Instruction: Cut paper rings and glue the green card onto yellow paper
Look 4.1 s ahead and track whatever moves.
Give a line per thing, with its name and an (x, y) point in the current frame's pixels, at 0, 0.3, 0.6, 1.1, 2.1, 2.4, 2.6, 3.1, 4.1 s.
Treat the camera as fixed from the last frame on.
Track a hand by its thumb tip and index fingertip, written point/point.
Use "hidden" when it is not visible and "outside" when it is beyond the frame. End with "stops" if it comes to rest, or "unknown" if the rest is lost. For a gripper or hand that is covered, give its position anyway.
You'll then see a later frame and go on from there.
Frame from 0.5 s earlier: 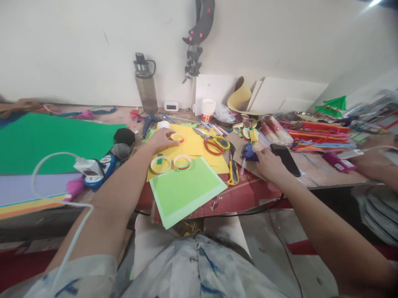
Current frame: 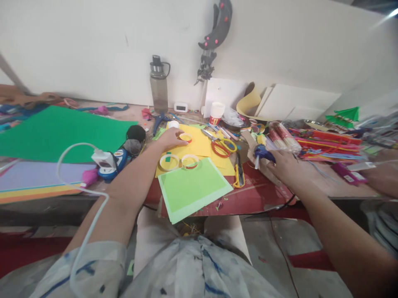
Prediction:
blue hot glue gun: (264, 154) (266, 152) (287, 125) (212, 94) (201, 127) (202, 126) (201, 127) (199, 129) (195, 133)
right hand: (268, 160)/(266, 153) (269, 158)/(269, 152) (283, 137)/(277, 133) (212, 108)/(210, 109) (202, 135)/(200, 134) (203, 134)/(202, 135) (203, 134)/(202, 135) (202, 136)/(200, 136) (198, 139)/(195, 137)

